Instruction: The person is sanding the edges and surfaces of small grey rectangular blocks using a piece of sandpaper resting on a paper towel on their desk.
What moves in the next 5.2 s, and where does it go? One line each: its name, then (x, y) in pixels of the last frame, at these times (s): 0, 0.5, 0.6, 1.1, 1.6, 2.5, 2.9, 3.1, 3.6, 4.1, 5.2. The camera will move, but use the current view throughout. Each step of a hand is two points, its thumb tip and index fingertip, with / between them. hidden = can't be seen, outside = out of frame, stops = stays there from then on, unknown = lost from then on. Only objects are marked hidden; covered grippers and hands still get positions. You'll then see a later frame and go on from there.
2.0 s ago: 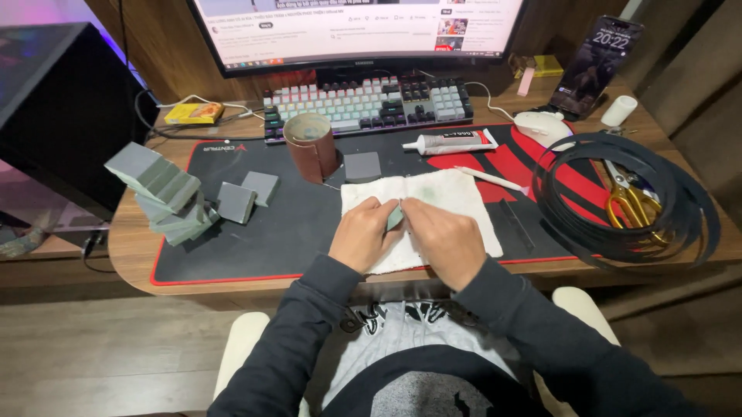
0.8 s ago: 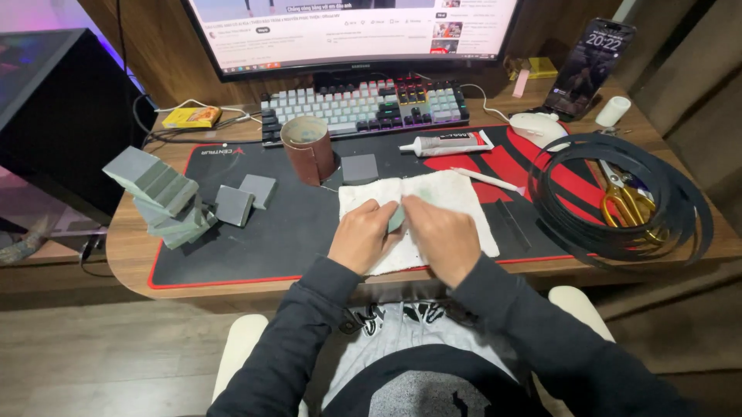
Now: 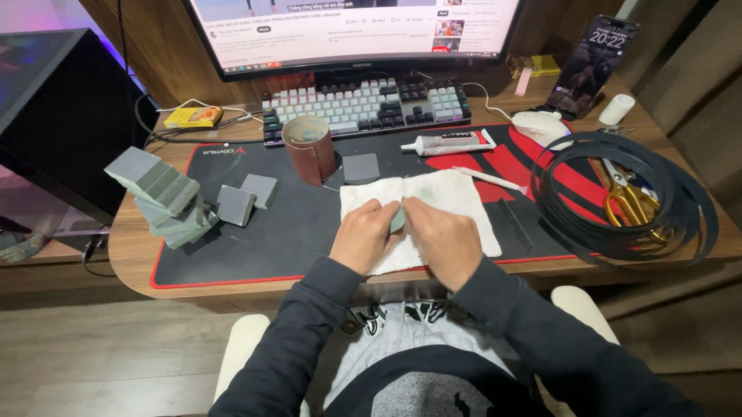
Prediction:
right hand: (410, 212)/(406, 208) (407, 219)/(405, 221) (413, 214)/(411, 216) (413, 213)/(412, 218) (408, 218)/(410, 224) (412, 212)/(410, 211) (404, 220)/(405, 218) (412, 217)/(408, 216) (416, 209)/(413, 213) stops

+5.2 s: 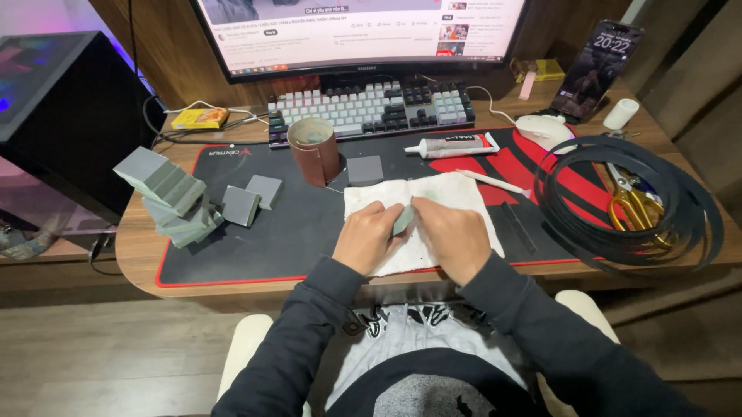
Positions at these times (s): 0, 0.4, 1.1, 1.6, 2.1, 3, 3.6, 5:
grey block with green edges: (402, 219) (399, 223) (401, 217) (389, 200) (378, 202) (375, 203) (367, 195) (390, 205)
reddish-brown sandpaper piece: hidden hidden (435, 201) (438, 187) (435, 189) (437, 187) (439, 187) (401, 189)
left hand: (405, 232)/(401, 211) (404, 234)/(401, 212) (408, 230)/(403, 210) (404, 206)/(396, 185) (387, 193)/(380, 197) (386, 192)/(381, 202) (374, 183)/(377, 192) (403, 212)/(400, 195)
right hand: (420, 214)/(415, 211) (414, 221)/(405, 215) (422, 200)/(419, 186) (442, 181)/(440, 170) (425, 194)/(426, 185) (436, 184)/(436, 174) (442, 182)/(436, 172) (417, 210)/(399, 186)

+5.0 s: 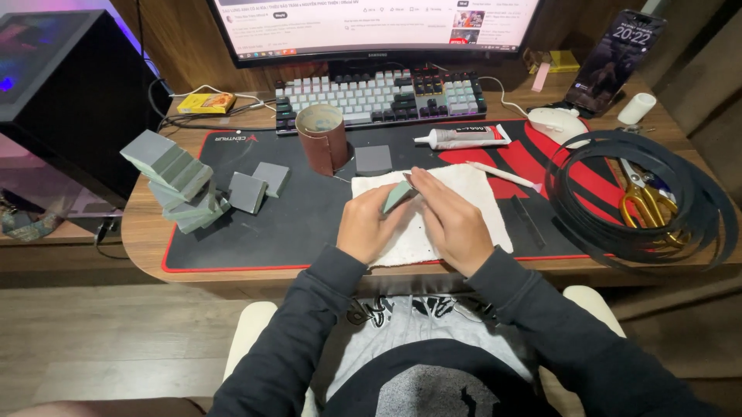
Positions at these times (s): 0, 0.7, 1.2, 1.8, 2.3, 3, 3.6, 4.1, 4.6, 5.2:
reddish-brown sandpaper piece: (409, 178) (411, 183) (418, 180) hidden hidden (421, 184) (425, 185) (416, 188) (432, 180) (433, 202)
right hand: (425, 201)/(408, 176) (425, 203)/(409, 180) (432, 203)/(418, 180) (433, 206)/(412, 185) (436, 203)/(417, 185) (433, 204)/(418, 185) (442, 201)/(425, 184) (429, 209)/(416, 188) (445, 194)/(433, 175) (422, 202)/(418, 179)

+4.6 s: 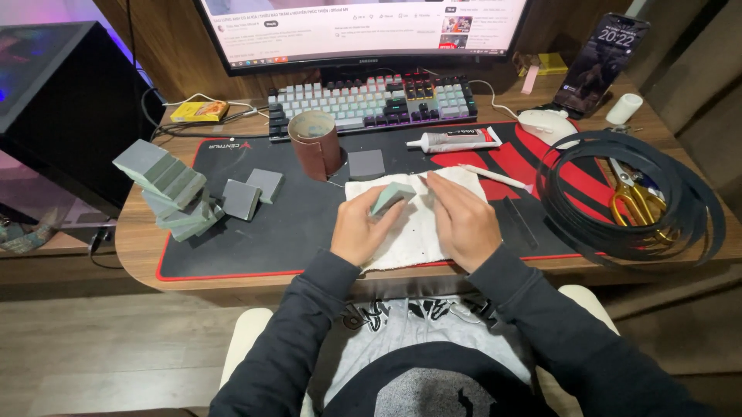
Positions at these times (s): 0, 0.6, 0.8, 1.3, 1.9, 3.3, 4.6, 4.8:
reddish-brown sandpaper piece: (424, 183) (425, 205) (420, 208) (410, 214) (417, 207) (412, 202) (414, 210) (413, 211)
right hand: (438, 197)/(426, 178) (415, 205)/(410, 183) (419, 212)/(411, 186) (417, 214)/(395, 193) (422, 206)/(406, 186) (424, 205)/(406, 186) (421, 214)/(403, 192) (427, 210)/(409, 189)

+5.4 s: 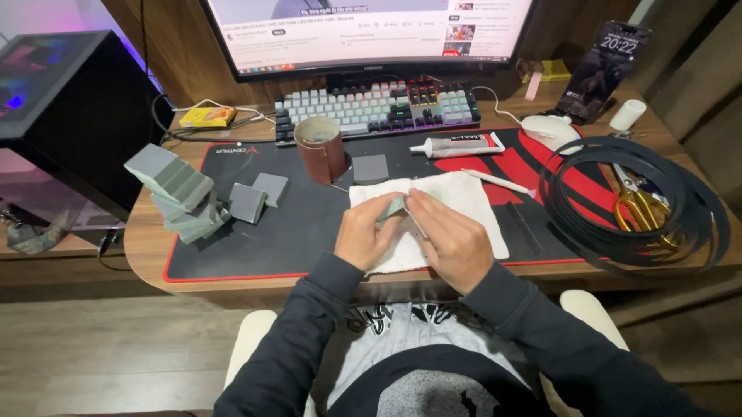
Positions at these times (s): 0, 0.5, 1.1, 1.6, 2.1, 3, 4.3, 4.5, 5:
left hand: (404, 214)/(403, 196) (403, 214)/(404, 198) (402, 213)/(403, 195) (404, 214)/(405, 196) (406, 214)/(407, 194) (404, 214)/(407, 198) (404, 205)/(393, 177) (404, 207)/(398, 189) (403, 210)/(401, 194)
right hand: (420, 222)/(404, 200) (426, 220)/(406, 199) (426, 224)/(400, 201) (440, 213)/(418, 191) (436, 209)/(419, 188) (436, 214)/(415, 195) (443, 201)/(434, 181) (427, 212)/(412, 188) (434, 212)/(423, 190)

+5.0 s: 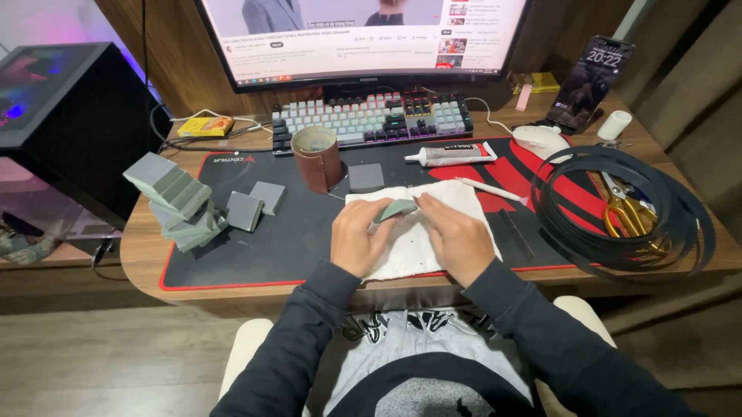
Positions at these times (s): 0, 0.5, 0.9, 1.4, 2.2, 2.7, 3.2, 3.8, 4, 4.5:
reddish-brown sandpaper piece: hidden hidden (419, 206) (411, 218) hidden hidden hidden hidden hidden hidden
right hand: (427, 219)/(416, 198) (420, 226)/(405, 205) (431, 222)/(419, 201) (415, 229)/(403, 204) (431, 219)/(418, 196) stops

